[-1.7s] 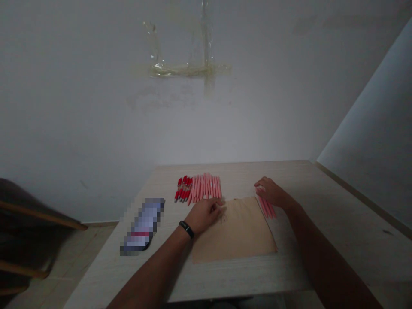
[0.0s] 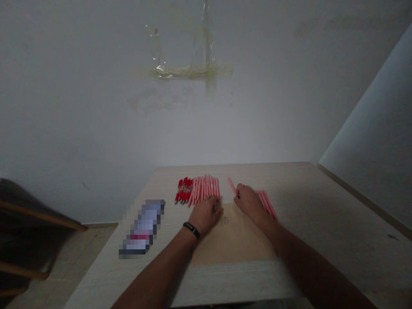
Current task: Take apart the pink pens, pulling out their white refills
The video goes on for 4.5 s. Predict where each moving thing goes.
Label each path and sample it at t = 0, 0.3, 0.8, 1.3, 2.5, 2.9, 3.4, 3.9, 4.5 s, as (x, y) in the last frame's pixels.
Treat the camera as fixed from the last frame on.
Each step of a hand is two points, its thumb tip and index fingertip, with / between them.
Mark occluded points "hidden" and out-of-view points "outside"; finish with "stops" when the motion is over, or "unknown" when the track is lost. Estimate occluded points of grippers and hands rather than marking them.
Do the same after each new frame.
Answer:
pink pen with removable barrel: (234, 188) (233, 189) (227, 192) (218, 198) (223, 208) stops
left hand: (221, 210)/(220, 203) (222, 211)/(221, 200) (220, 201)/(220, 200) (215, 194)/(215, 200) (223, 210)/(223, 212) (219, 211)/(221, 216) (221, 211)/(222, 211) stops
right hand: (240, 196)/(238, 195) (239, 195)/(240, 196) (236, 197)/(237, 199) (230, 208)/(233, 206) (229, 209)/(234, 210) (228, 210)/(232, 209) (230, 209)/(233, 210) (231, 213)/(234, 208) (230, 209)/(232, 210)

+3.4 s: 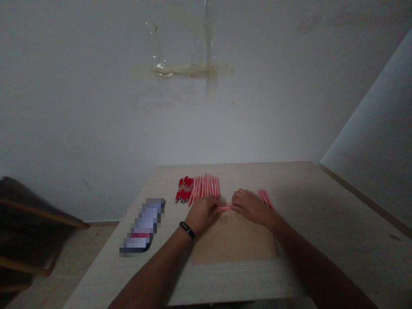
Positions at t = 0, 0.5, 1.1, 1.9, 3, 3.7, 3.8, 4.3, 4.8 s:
pink pen with removable barrel: (224, 209) (225, 209) (223, 208) (223, 210) (220, 210) (215, 208) (215, 208) (218, 211) (220, 211)
short pink pen grip section: hidden hidden hidden hidden (236, 209) (243, 203) (244, 203) (243, 208) (243, 209)
right hand: (231, 208)/(234, 209) (231, 212)/(234, 208) (231, 208)/(232, 209) (228, 211)/(230, 212) (229, 213)/(228, 212) (242, 206)/(240, 206) (243, 207)/(241, 206) (241, 211)/(238, 207) (240, 215)/(237, 210)

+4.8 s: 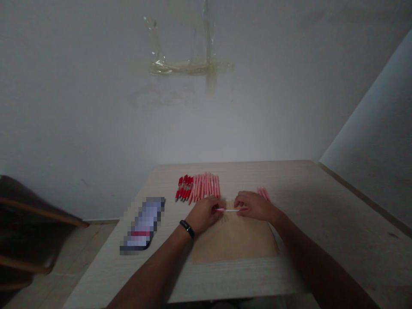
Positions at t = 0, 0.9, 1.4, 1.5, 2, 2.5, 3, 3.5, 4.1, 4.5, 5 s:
pink pen with removable barrel: (220, 209) (222, 205) (223, 206) (223, 206) (222, 206) (222, 206) (220, 205) (222, 211) (223, 218) stops
right hand: (240, 213)/(237, 208) (232, 206)/(234, 206) (231, 208)/(234, 208) (231, 208)/(234, 208) (234, 209)/(232, 207) (233, 209)/(233, 209) (235, 207)/(236, 206) (238, 205)/(239, 204) (243, 213)/(246, 210) (244, 211)/(245, 209) (240, 208)/(241, 206)

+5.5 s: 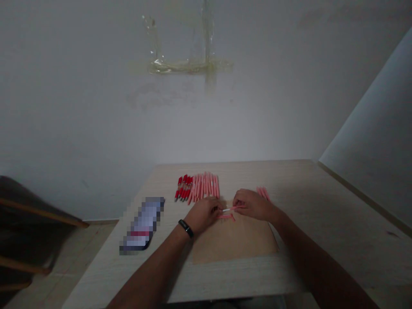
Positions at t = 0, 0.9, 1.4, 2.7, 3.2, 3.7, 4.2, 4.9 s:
left hand: (222, 211)/(222, 213) (214, 210)/(215, 211) (215, 210)/(216, 211) (213, 213)/(214, 213) (212, 214)/(212, 214) (215, 211)/(213, 210) (210, 212)/(209, 212) (208, 219)/(209, 215)
right hand: (235, 210)/(237, 207) (242, 208)/(244, 206) (238, 208)/(239, 208) (239, 213)/(238, 211) (238, 213)/(238, 211) (242, 233)/(240, 225) (239, 208)/(241, 208) (243, 204)/(245, 204)

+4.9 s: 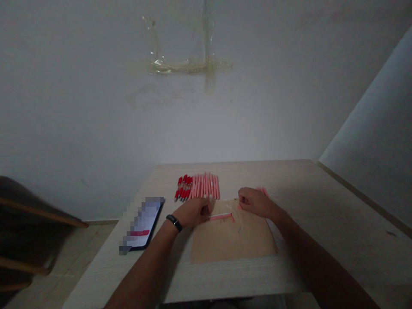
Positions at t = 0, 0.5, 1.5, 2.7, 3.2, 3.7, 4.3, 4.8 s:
white pen refill: (221, 215) (219, 214) (219, 206) (222, 206) stops
short pink pen grip section: (241, 206) (242, 206) (243, 218) (246, 215) stops
left hand: (208, 218)/(209, 215) (206, 217)/(205, 216) (207, 208)/(208, 208) stops
right hand: (243, 204)/(245, 204) (241, 204)/(243, 205) (241, 229)/(240, 226) (237, 204)/(236, 204) (234, 208)/(230, 206) (239, 203)/(239, 204) (240, 207)/(240, 207) (239, 207)/(239, 208)

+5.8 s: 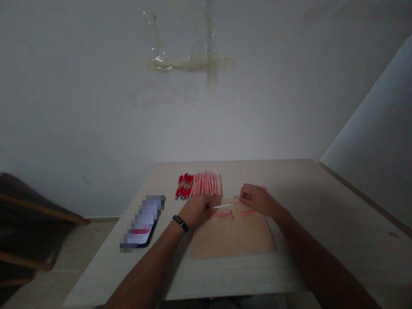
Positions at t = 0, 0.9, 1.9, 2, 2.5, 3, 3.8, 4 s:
short pink pen grip section: (248, 212) (245, 204) (239, 207) (238, 208) (235, 209) (238, 206) (236, 209) (236, 210)
left hand: (210, 209)/(211, 209) (212, 210)/(213, 210) (220, 211)/(220, 212) (221, 211)/(221, 213) (225, 212)/(225, 211) (227, 213)/(225, 198) (224, 208)/(223, 209) (223, 206)/(224, 209)
right hand: (243, 199)/(243, 201) (242, 206)/(242, 204) (235, 210)/(235, 208) (234, 211)/(234, 208) (231, 213)/(230, 210) (238, 208)/(237, 208) (233, 216)/(234, 210) (233, 216)/(232, 210)

